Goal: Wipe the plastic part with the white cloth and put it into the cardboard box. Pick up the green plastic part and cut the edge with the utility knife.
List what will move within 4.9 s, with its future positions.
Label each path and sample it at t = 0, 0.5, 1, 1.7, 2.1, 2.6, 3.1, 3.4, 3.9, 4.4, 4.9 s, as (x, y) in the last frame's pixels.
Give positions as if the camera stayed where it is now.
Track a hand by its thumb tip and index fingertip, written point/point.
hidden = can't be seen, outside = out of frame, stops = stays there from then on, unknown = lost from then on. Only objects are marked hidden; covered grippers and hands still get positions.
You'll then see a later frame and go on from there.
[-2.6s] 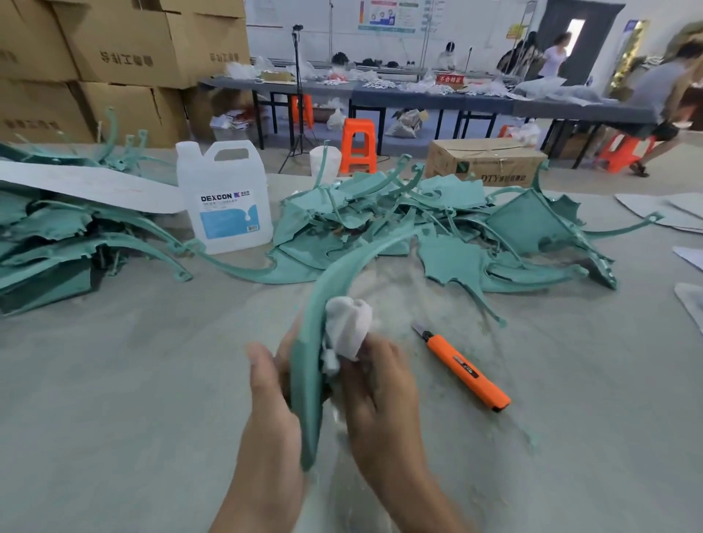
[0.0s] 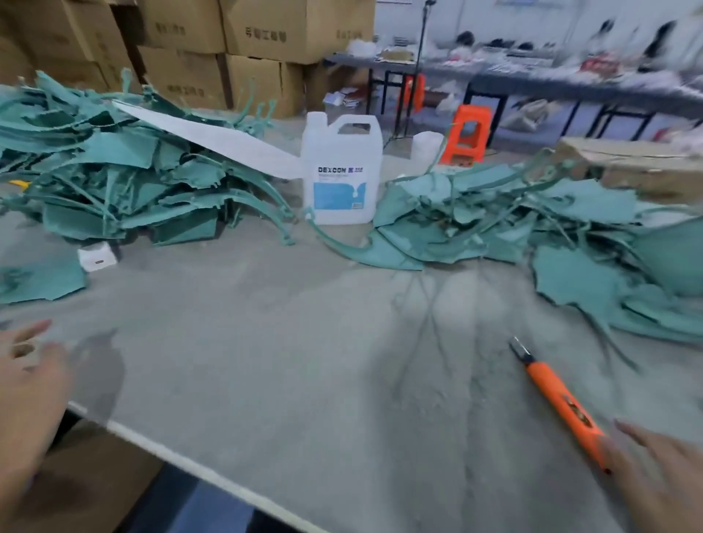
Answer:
green curved plastic part: (577, 286) (577, 286) (484, 324) (418, 365) (430, 341) (422, 342) (439, 348) (446, 346) (445, 343) (445, 347) (457, 343)
orange utility knife: (562, 404) (586, 455) (586, 424) (602, 399) (607, 412) (588, 409) (500, 404) (531, 389) (526, 380) (563, 363) (529, 390)

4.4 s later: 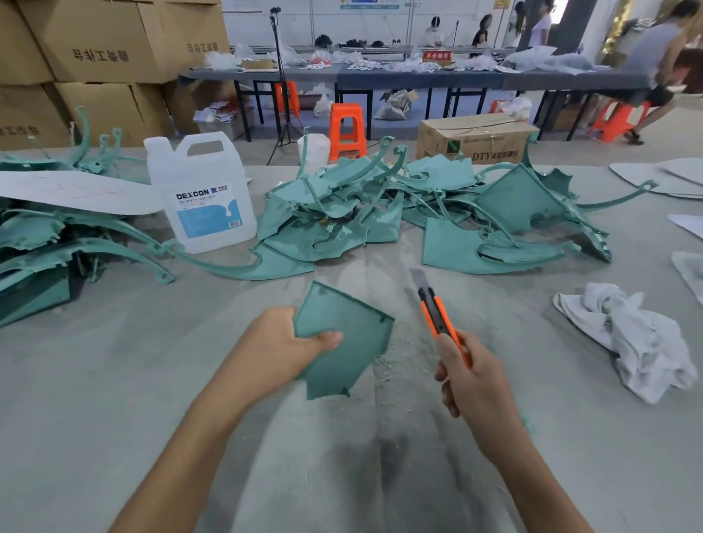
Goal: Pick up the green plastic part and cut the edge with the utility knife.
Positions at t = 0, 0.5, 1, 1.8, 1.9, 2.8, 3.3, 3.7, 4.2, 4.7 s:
green curved plastic part: (343, 339) (355, 331) (358, 369) (350, 347) (348, 344) (347, 342) (349, 340) (341, 338) (349, 373) (326, 324)
orange utility knife: (438, 319) (421, 351) (404, 321) (442, 329) (416, 359) (397, 395) (403, 377) (469, 339) (406, 374) (451, 353)
left hand: (341, 336)/(331, 336) (365, 409)/(363, 329) (320, 425)/(347, 376) (326, 361)/(345, 329) (326, 354)/(343, 328) (336, 347)/(341, 333) (335, 345)/(341, 342) (323, 340)/(337, 329) (308, 378)/(358, 355) (308, 375)/(311, 328)
right hand: (438, 336)/(431, 341) (395, 349)/(403, 348) (390, 342)/(404, 330) (439, 349)/(439, 353) (428, 381)/(424, 379) (412, 441)/(411, 409) (411, 421)/(417, 390) (424, 389)/(454, 363) (375, 409)/(376, 382) (402, 397)/(428, 366)

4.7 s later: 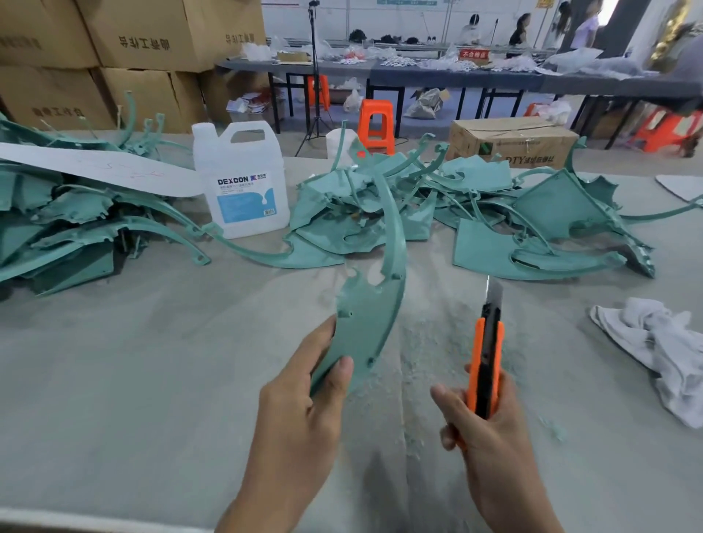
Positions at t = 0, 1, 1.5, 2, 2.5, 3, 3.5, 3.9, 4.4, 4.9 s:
green curved plastic part: (368, 313) (328, 350) (332, 361) (335, 376) (337, 376) (335, 374) (336, 375) (350, 384) stops
orange utility knife: (487, 354) (416, 369) (417, 374) (416, 394) (407, 381) (401, 385) (401, 388) (408, 377) (467, 326) (414, 374)
left hand: (347, 361)/(354, 316) (283, 418)/(332, 377) (288, 429)/(337, 381) (366, 418)/(320, 419) (356, 420)/(313, 423) (358, 417)/(313, 423) (363, 415)/(317, 426) (385, 415)/(333, 361) (388, 414)/(338, 359) (389, 413)/(332, 355)
right hand: (435, 393)/(460, 365) (434, 390)/(439, 395) (438, 392)/(447, 400) (434, 408)/(447, 414) (417, 393)/(432, 393) (418, 397)/(430, 398) (415, 409)/(431, 406) (417, 397)/(436, 401) (471, 346)/(479, 343) (421, 381)/(425, 378)

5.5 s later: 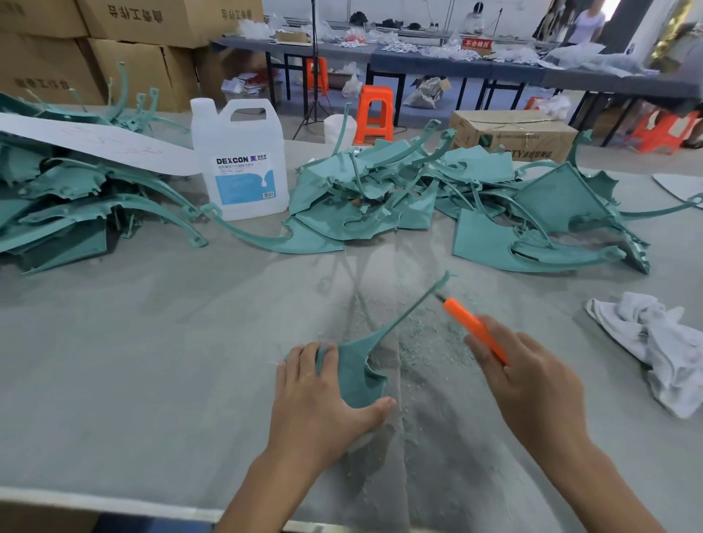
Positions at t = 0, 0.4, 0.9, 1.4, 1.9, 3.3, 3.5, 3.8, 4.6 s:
green curved plastic part: (355, 371) (357, 371) (353, 419) (290, 378) (235, 377) (261, 395) (314, 401) (351, 403) (400, 372)
orange utility knife: (470, 322) (437, 357) (511, 318) (483, 328) (458, 339) (461, 331) (467, 331) (448, 332) (495, 338)
left hand: (391, 398)/(336, 346) (391, 397)/(333, 341) (400, 350)/(370, 313) (423, 296)/(415, 316) (394, 316)/(379, 330) (405, 301)/(390, 326) (395, 259)/(417, 286) (369, 200)/(409, 198) (306, 274)/(301, 260)
right hand: (469, 346)/(473, 323) (444, 375)/(445, 349) (520, 345)/(500, 344) (489, 353)/(477, 345) (461, 359)/(460, 376) (474, 345)/(462, 366) (487, 349)/(468, 368) (424, 369)/(418, 358) (453, 379)/(467, 372)

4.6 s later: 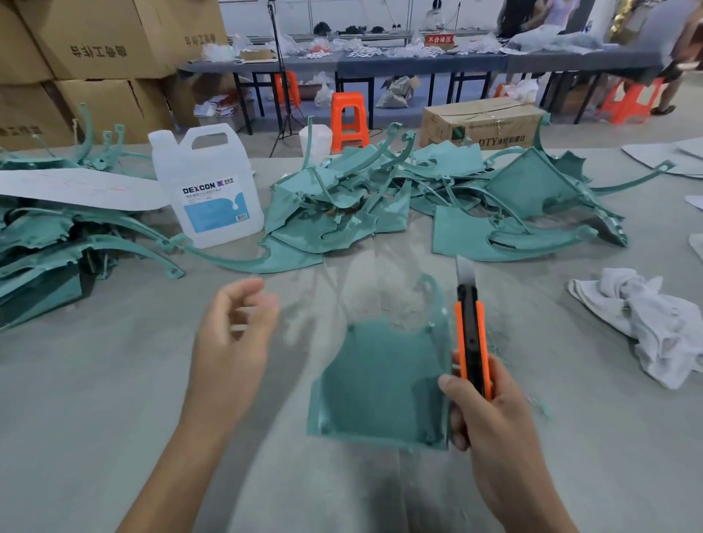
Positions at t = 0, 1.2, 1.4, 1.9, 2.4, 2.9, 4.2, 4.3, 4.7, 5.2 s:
green curved plastic part: (382, 382) (356, 353) (358, 350) (347, 347) (312, 262) (310, 305) (324, 342) stops
orange utility knife: (472, 335) (497, 310) (520, 283) (525, 287) (437, 283) (421, 342) (397, 348) (407, 332) (405, 335) (403, 319)
left hand: (272, 298)/(267, 284) (329, 386)/(336, 329) (334, 384)/(340, 327) (336, 373)/(338, 332) (249, 289)/(225, 247) (297, 313)/(292, 328) (314, 340)/(308, 339) (315, 340)/(310, 338) (315, 341)/(307, 338) (315, 341)/(310, 333)
right hand: (437, 382)/(447, 374) (494, 316)/(512, 341) (518, 294)/(528, 324) (523, 300)/(536, 328) (413, 323)/(438, 313) (433, 357)/(430, 361) (403, 342)/(390, 330) (419, 326)/(401, 309) (416, 331)/(401, 314) (421, 334)/(411, 310)

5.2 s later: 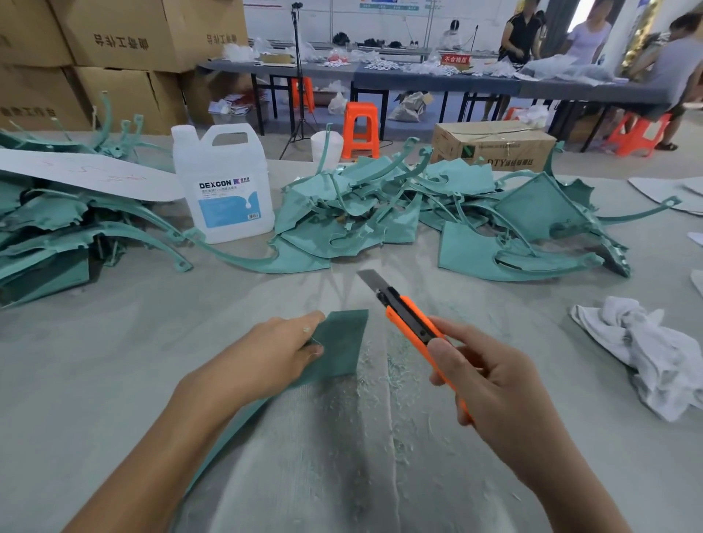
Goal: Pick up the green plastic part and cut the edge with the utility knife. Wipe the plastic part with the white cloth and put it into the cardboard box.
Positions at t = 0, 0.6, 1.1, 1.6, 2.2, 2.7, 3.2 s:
green curved plastic part: (333, 347) (335, 348) (338, 348) (328, 342) (312, 343) (232, 387) (234, 379)
orange utility knife: (417, 330) (426, 347) (436, 340) (474, 364) (496, 373) (518, 388) (518, 388)
white cloth: (644, 351) (644, 351) (644, 351) (644, 351) (644, 351) (593, 348) (542, 345)
left hand: (321, 345)/(316, 335) (321, 346)/(311, 342) (321, 345)/(309, 344) (325, 304)/(322, 312) (297, 312)/(305, 315) (96, 378)/(69, 361) (133, 374)/(131, 376)
right hand: (432, 346)/(423, 322) (434, 356)/(423, 332) (450, 352)/(436, 339) (493, 379)/(467, 366) (512, 388)/(498, 366) unknown

